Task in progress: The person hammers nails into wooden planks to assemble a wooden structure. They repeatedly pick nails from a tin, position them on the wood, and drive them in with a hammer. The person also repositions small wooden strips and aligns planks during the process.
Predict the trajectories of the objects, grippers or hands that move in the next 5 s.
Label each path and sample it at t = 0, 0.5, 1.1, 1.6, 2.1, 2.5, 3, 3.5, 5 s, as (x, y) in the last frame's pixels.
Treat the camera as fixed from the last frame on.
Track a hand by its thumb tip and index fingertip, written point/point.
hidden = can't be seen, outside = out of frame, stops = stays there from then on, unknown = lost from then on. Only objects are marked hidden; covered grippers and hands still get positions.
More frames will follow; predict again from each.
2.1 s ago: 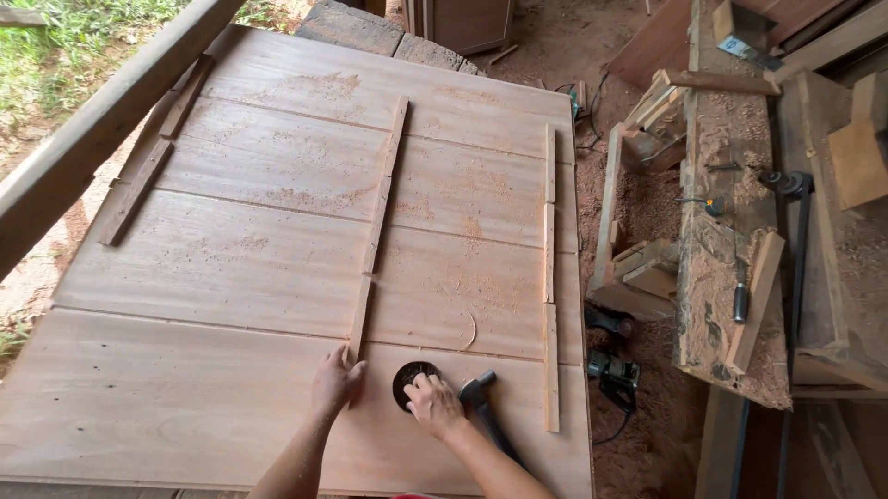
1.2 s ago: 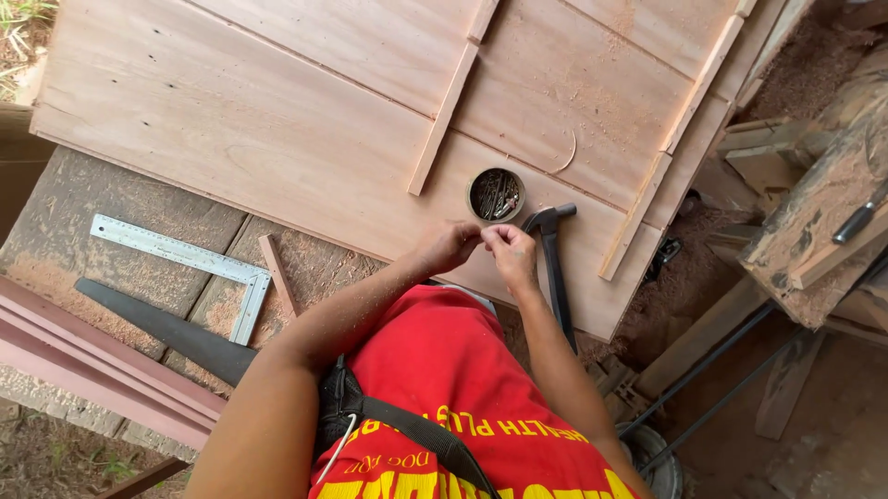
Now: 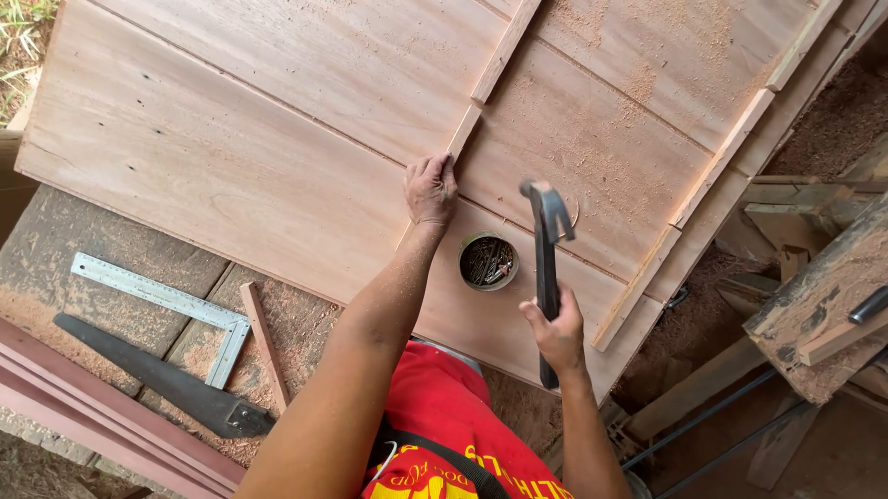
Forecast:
black claw hammer: (545, 263) (492, 209) (497, 209) (595, 312) (566, 348) (555, 367) (542, 368) (526, 367) (515, 251)
left hand: (452, 157)/(449, 154) (449, 166)/(448, 158) (448, 159)/(446, 153) (438, 185)/(422, 166) (466, 209)/(444, 171) (457, 200)/(446, 171) (452, 200)/(441, 168) (447, 193)/(437, 160) (437, 191)/(432, 150)
right hand: (525, 303)/(541, 285) (494, 244)/(509, 229) (497, 243)/(511, 224) (583, 342)/(589, 344) (557, 376)/(561, 375) (544, 400)/(549, 402) (527, 398)/(538, 400) (508, 393)/(521, 398) (498, 275)/(506, 278)

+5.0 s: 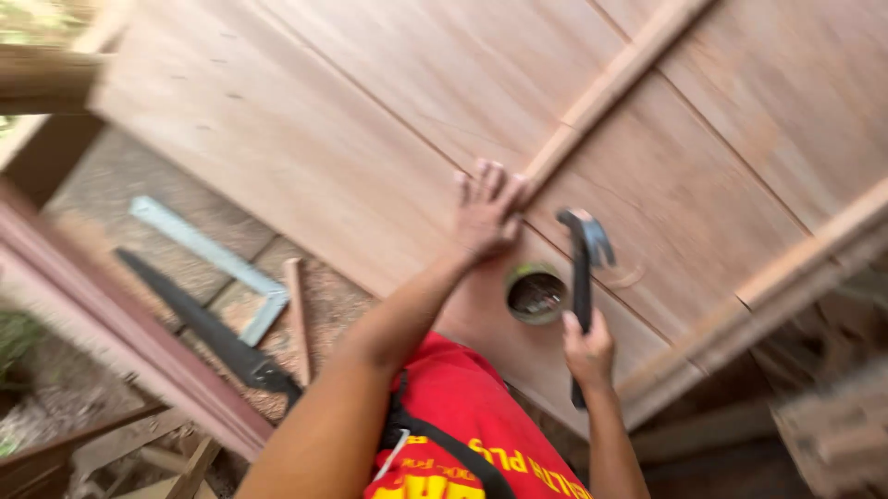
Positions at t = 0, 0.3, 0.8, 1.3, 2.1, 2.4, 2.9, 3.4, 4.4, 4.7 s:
black claw hammer: (581, 284) (560, 303) (633, 350) (710, 341) (711, 325) (705, 329) (755, 274) (801, 197) (794, 255) (614, 305)
left hand: (516, 216)/(518, 175) (512, 222)/(500, 177) (464, 199)/(443, 158) (477, 203)/(432, 145) (478, 203)/(429, 149) (478, 202)/(433, 146) (479, 198)/(435, 139) (474, 209)/(430, 154) (475, 187)/(452, 147) (459, 190)/(454, 158)
right hand: (567, 313)/(573, 315) (546, 330)/(552, 332) (610, 359)/(609, 366) (691, 338)/(690, 343) (694, 343)/(697, 346) (689, 341)/(695, 342) (737, 273)/(736, 279) (777, 202)/(780, 205) (761, 261)/(770, 260) (589, 326)/(603, 311)

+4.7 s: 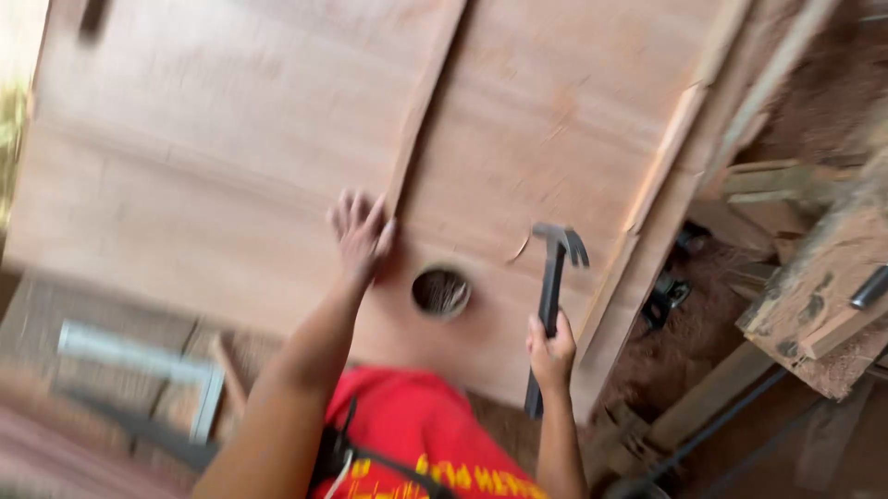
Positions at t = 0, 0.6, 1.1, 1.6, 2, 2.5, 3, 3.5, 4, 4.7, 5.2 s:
black claw hammer: (551, 294) (490, 291) (445, 244) (447, 214) (434, 217) (464, 220) (426, 226) (465, 240) (528, 354) (515, 356) (520, 365)
left hand: (392, 223)/(380, 195) (378, 225)/(377, 196) (382, 228)/(382, 195) (381, 223)/(381, 195) (382, 225)/(381, 195) (379, 221)/(379, 191) (377, 225)/(378, 194) (375, 230)/(371, 197) (442, 282)/(447, 276) (429, 293)/(422, 295) (464, 276)/(449, 272)
right hand: (534, 318)/(544, 302) (475, 319)/(483, 307) (445, 272)/(457, 256) (445, 241)/(461, 232) (437, 241)/(451, 227) (446, 249)/(458, 230) (428, 246)/(439, 227) (460, 264)/(474, 259) (512, 370)/(515, 376) (503, 378)/(510, 380) (500, 392)/(500, 398)

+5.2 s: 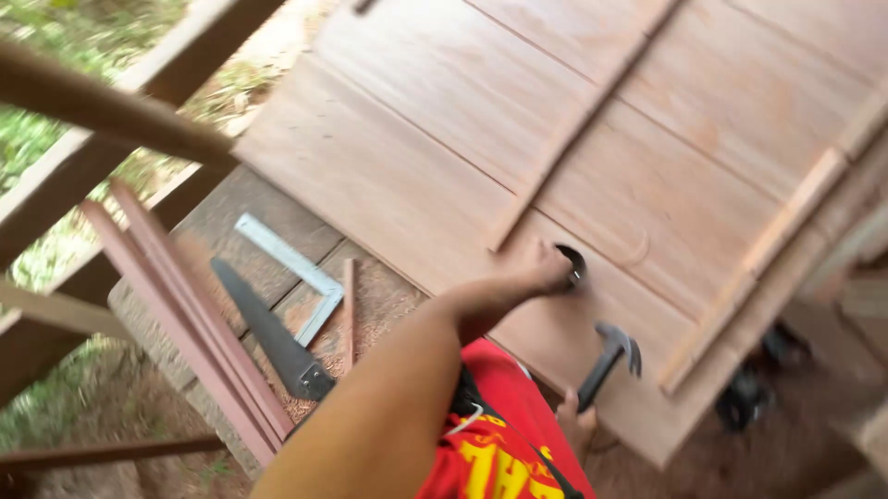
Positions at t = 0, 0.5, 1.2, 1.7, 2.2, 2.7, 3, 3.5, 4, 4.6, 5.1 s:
black claw hammer: (598, 374) (617, 375) (645, 375) (821, 374) (784, 374) (773, 472) (642, 411) (624, 397) (626, 395) stops
left hand: (552, 272)/(539, 267) (552, 247)/(560, 233) (413, 277)/(409, 269) (404, 274)/(400, 272) (391, 277)/(388, 276) (478, 253)/(477, 249) (520, 249)/(516, 238) (521, 259)/(518, 249) (525, 258)/(525, 257) (571, 293)/(564, 295) (572, 291)/(573, 297)

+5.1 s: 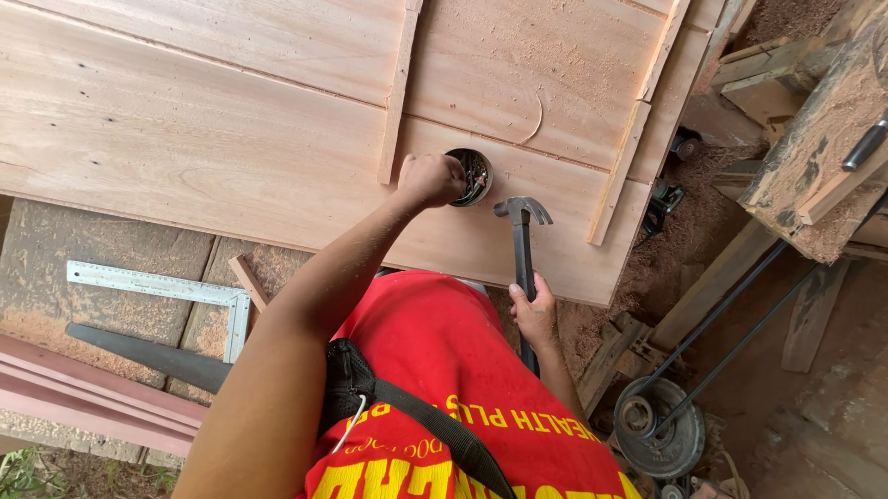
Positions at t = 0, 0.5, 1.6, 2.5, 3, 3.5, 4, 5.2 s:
black claw hammer: (523, 259) (529, 264) (534, 261) (513, 229) (467, 173) (442, 134) (495, 111) (441, 129)
left hand: (454, 180)/(456, 185) (458, 163)/(458, 157) (473, 190)/(482, 185) (379, 121)/(381, 120) (381, 121)/(379, 119) (383, 122)/(379, 117) (369, 134)/(359, 112) (366, 133)/(352, 108)
right hand: (512, 284)/(521, 270) (516, 286)/(523, 274) (521, 285)/(526, 277) (503, 259)/(510, 240) (464, 209)/(472, 184) (459, 171)/(468, 141) (489, 159)/(501, 141) (469, 146)/(474, 126)

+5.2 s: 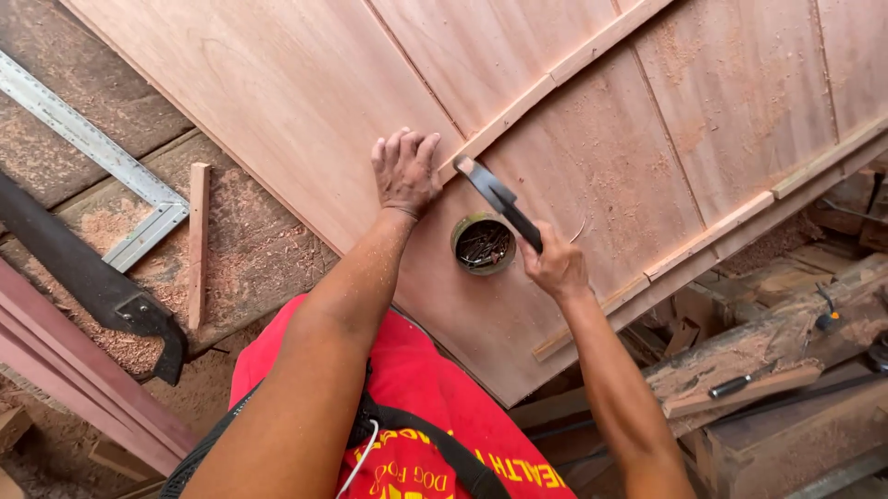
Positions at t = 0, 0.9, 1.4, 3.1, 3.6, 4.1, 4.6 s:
black claw hammer: (511, 212) (531, 236) (520, 314) hidden (536, 305) (535, 256) (532, 268)
short reddish wooden strip: (197, 247) (197, 247) (197, 247) outside outside stops
left hand: (428, 162)/(435, 136) (401, 155)/(406, 142) (221, 281)/(185, 269) outside outside (327, 147)/(327, 99) (346, 188)/(344, 159)
right hand: (529, 242)/(539, 227) (526, 265)/(535, 260) (501, 321)/(499, 325) unknown

